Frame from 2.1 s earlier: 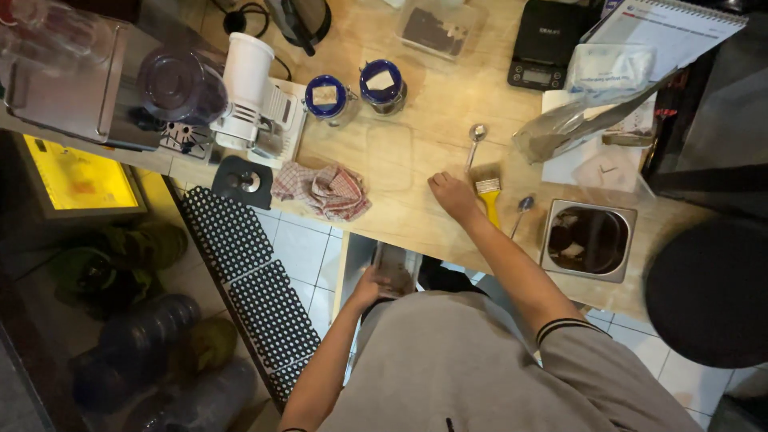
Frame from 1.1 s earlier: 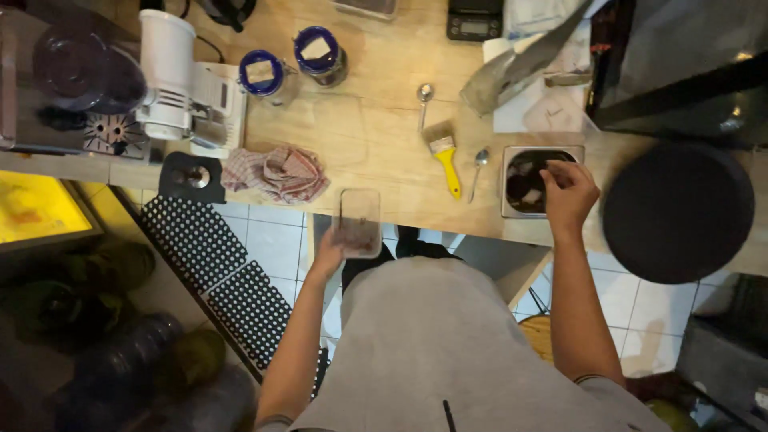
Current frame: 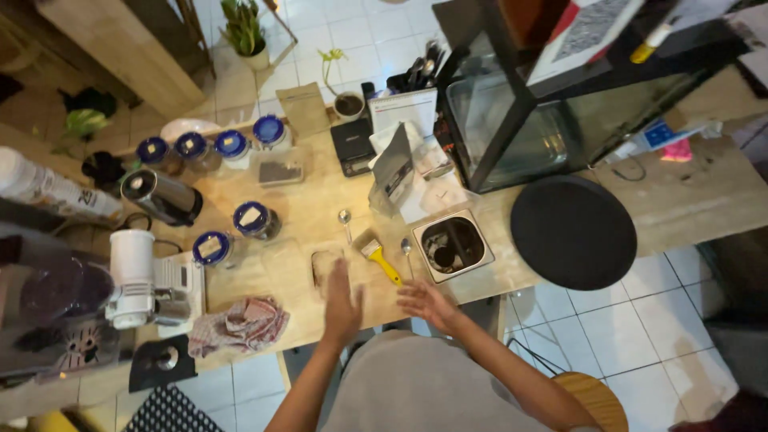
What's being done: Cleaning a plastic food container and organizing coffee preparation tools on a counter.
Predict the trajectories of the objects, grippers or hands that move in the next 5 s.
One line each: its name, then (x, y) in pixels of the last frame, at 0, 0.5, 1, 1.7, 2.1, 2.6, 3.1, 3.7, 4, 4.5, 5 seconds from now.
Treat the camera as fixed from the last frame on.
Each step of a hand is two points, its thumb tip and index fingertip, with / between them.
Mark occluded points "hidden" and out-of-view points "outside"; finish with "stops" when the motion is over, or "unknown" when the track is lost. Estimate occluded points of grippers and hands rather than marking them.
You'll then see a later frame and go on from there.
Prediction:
yellow-handled brush: (377, 256) (377, 256) (377, 256) (377, 256) (377, 256) (377, 256) (377, 256) (373, 280) (381, 265) (368, 256) (261, 219)
wooden cabinet door: (288, 393) (288, 393) (288, 393) (309, 401) (317, 399) (323, 374) (342, 363) (347, 359) (347, 359) hidden hidden
wooden cabinet door: (486, 317) (486, 317) (486, 317) (486, 317) (466, 358) (461, 355) (449, 346) (379, 341) (379, 341) (379, 341) hidden
left hand: (360, 287)/(344, 261) (358, 296)/(374, 291) (284, 391)/(330, 360) outside outside (379, 424)/(373, 400) (383, 398)/(379, 377) (311, 366)/(314, 355) (302, 334)/(305, 315) (291, 290)/(294, 281) (270, 233)/(229, 208)
right hand: (423, 280)/(404, 280) (435, 326)/(393, 285) (428, 412)/(430, 386) outside/(497, 410) (454, 431)/(470, 399) (443, 415)/(436, 397) (426, 396)/(414, 376) (385, 304)/(383, 285) (394, 283)/(390, 263) (384, 266)/(382, 254) (278, 229)/(273, 227)

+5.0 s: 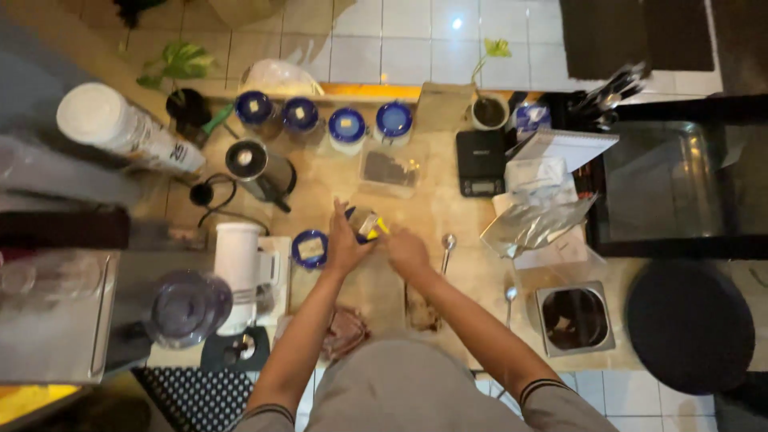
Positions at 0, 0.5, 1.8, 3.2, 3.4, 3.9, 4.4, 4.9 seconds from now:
yellow-handled brush: (374, 226) (382, 224) (364, 256) (443, 200) (411, 229) (410, 233) (413, 221) (413, 221)
blue-lidded jar with dark contents: (358, 223) (363, 214) (336, 200) stops
blue-lidded clear glass jar: (311, 250) (311, 250) (337, 247) (339, 250) (339, 250) (332, 244) stops
left hand: (378, 241)/(338, 200) (372, 238)/(347, 188) (350, 271)/(323, 231) (350, 265)/(323, 228) (351, 267)/(324, 228) (362, 300)/(354, 277) (364, 284)/(346, 276) (367, 286)/(359, 280)
right hand: (390, 241)/(380, 234) (395, 241)/(384, 226) (380, 270)/(368, 257) (447, 217)/(447, 204) (418, 244)/(414, 235) (417, 251)/(414, 234) (405, 274)/(403, 260) (369, 313)/(371, 283)

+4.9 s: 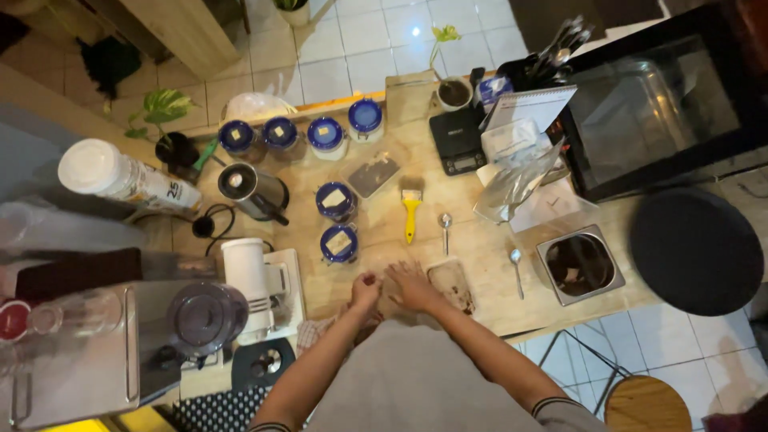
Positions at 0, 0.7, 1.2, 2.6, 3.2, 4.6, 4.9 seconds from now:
clear plastic container with coffee residue: (451, 286) (451, 286) (451, 286) (395, 257) (384, 247) stops
yellow-handled brush: (410, 206) (410, 206) (410, 206) (410, 206) (411, 197) (434, 186) (454, 192)
clear plastic lid: (389, 281) (397, 268) (371, 179) (370, 173) stops
left hand: (384, 276)/(376, 273) (374, 261)/(370, 252) (367, 198)/(364, 194) (386, 239)/(378, 227) (384, 207)/(377, 206) (357, 173)/(351, 169) (379, 247)/(375, 245)
right hand: (391, 297)/(387, 270) (419, 252)/(414, 240) (437, 252)/(432, 239) (436, 269)/(434, 261) (413, 218)/(419, 201) (439, 201)/(438, 188) (458, 202)/(459, 198)

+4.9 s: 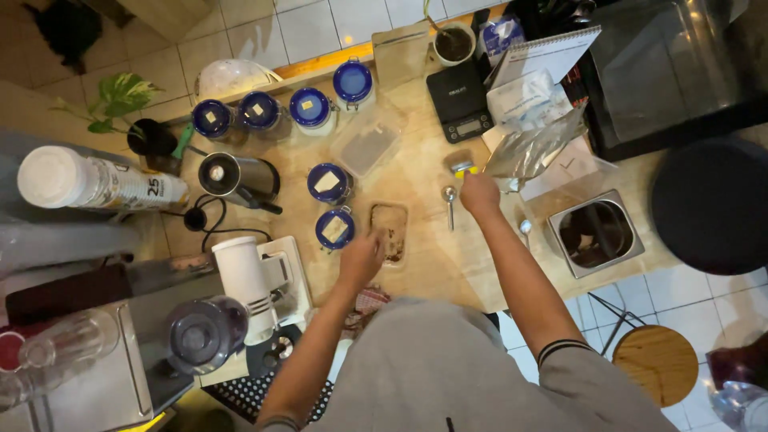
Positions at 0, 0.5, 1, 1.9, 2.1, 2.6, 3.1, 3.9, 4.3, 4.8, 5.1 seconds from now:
yellow-handled brush: (463, 169) (478, 215) (495, 259) (500, 296) (512, 301) (470, 298) (502, 296) (520, 308) (538, 310) (498, 297) (552, 319)
left hand: (382, 244)/(379, 241) (385, 300)/(387, 290) (423, 330)/(425, 316) (490, 316)/(488, 281) (491, 301)/(487, 282) (465, 286)/(463, 286) (481, 281)/(489, 280) (511, 299)/(508, 292) (526, 297)/(522, 291) (491, 298)/(484, 282) (539, 317)/(532, 295)
right hand: (468, 182)/(468, 176) (485, 223)/(486, 222) (496, 269)/(496, 253) (499, 309)/(490, 286) (517, 313)/(502, 292) (538, 318)/(523, 306) (540, 317)/(527, 306) (540, 322)/(523, 302) (541, 321)/(530, 290) (542, 319)/(529, 286) (531, 318)/(517, 284)

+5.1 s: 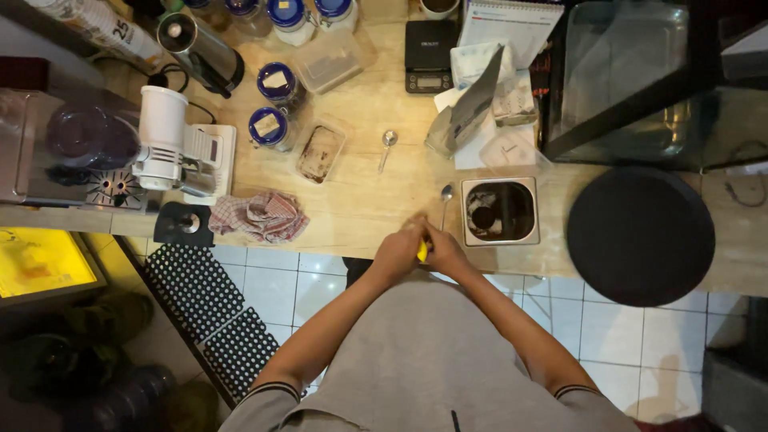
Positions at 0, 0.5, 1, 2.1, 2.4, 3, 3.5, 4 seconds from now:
yellow-handled brush: (422, 242) (418, 205) (408, 221) (412, 233) (412, 231) (408, 237) (406, 210) (397, 203)
wooden cabinet door: hidden hidden (363, 254) (339, 269) (324, 286) (300, 291) (308, 289) (308, 289)
left hand: (420, 247)/(423, 228) (391, 226)/(393, 209) (408, 268)/(400, 267) (385, 290)/(378, 296) (359, 321)/(350, 326) (310, 335)/(302, 333) (304, 329)/(301, 327) (331, 191)/(329, 192)
right hand: (418, 252)/(419, 219) (425, 212)/(418, 195) (410, 231)/(407, 217) (408, 248)/(412, 225) (409, 248)/(413, 224) (403, 251)/(410, 231) (399, 219)/(408, 210) (397, 212)/(400, 199)

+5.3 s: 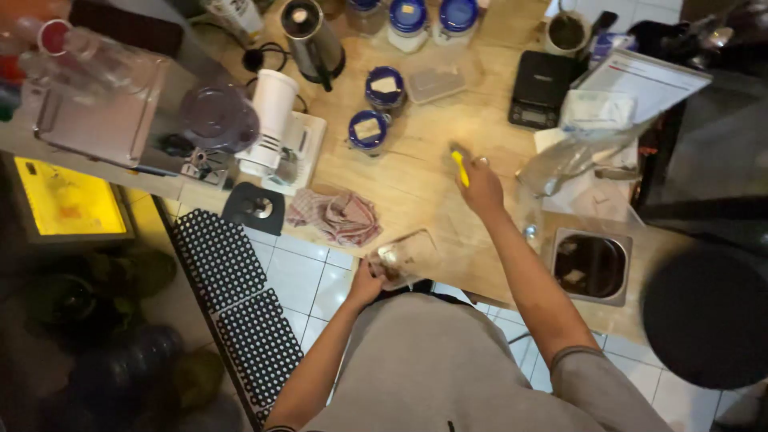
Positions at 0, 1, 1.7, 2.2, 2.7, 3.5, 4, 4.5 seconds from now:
clear plastic container with coffee residue: (404, 259) (408, 298) (404, 295) (408, 299) (412, 308) (409, 306) (406, 299) (406, 297)
yellow-handled brush: (461, 164) (407, 225) (445, 264) (467, 282) (441, 297) (431, 310) (423, 307) (417, 234)
left hand: (385, 279)/(374, 256) (384, 293)/(381, 290) (400, 312)/(390, 307) (401, 301)/(392, 288) (402, 307)/(393, 288) (389, 301)/(386, 290) (387, 291)/(385, 282) (384, 291)/(384, 282)
right hand: (458, 177)/(463, 160) (405, 240)/(414, 232) (438, 283)/(443, 272) (466, 300)/(468, 280) (442, 311)/(441, 296) (445, 310)/(445, 293) (430, 320)/(427, 304) (414, 252)/(418, 237)

